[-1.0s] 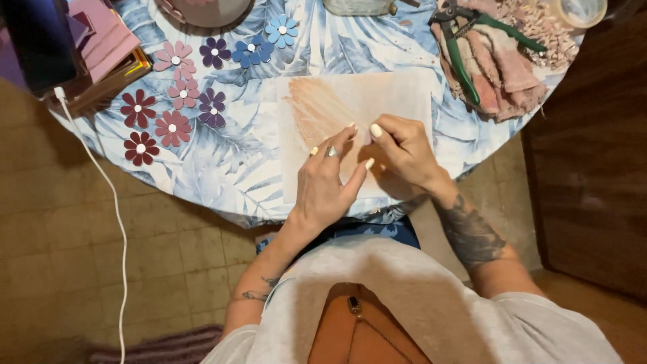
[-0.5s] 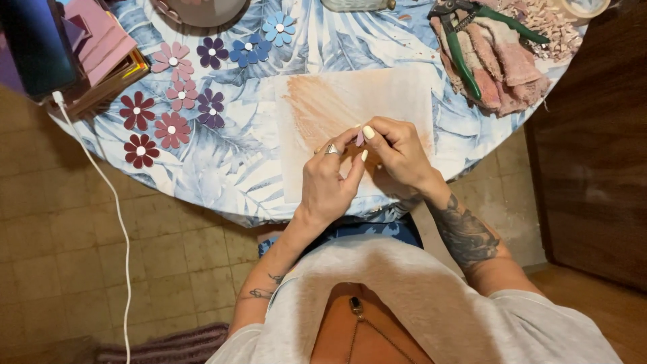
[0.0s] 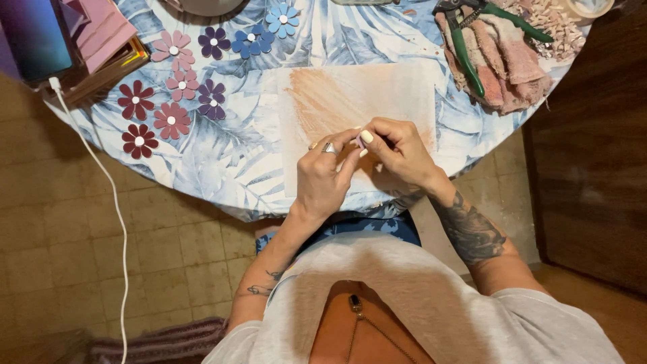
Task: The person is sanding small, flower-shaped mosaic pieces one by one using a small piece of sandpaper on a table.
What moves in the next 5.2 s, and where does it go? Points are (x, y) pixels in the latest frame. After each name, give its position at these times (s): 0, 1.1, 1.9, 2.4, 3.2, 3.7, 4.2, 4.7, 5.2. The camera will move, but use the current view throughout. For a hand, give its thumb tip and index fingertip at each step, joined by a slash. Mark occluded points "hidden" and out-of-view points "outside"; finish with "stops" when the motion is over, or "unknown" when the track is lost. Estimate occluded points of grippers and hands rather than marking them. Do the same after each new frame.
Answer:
small pink mosaic petal piece: (358, 142) hidden (365, 140) (360, 142) hidden hidden hidden hidden (376, 138)
left hand: (361, 148)/(358, 130) (360, 196)/(341, 154) (357, 149)/(360, 139) (355, 152)/(356, 138) (356, 187)/(348, 158) (358, 193)/(346, 159) (358, 199)/(347, 159) (366, 208)/(348, 160) (364, 203)/(349, 161)
right hand: (358, 136)/(361, 150) (437, 144)/(423, 142) (369, 133)/(374, 149) (364, 140)/(368, 157) (389, 151)/(397, 149) (356, 131)/(363, 131) (327, 107)/(341, 100) (433, 135)/(435, 133) (376, 133)/(388, 142)

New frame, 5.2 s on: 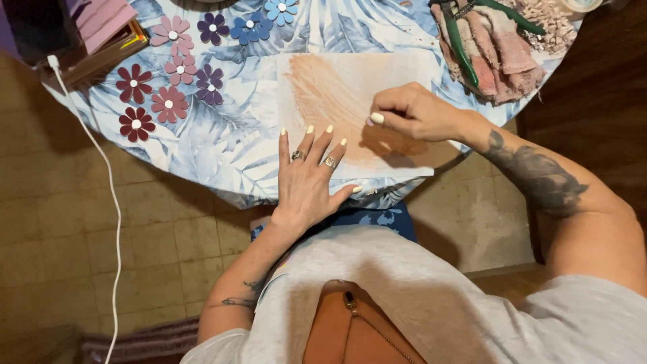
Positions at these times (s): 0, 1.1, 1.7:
right hand: (370, 116)/(382, 126) (337, 105)/(347, 102) (408, 110)/(410, 101)

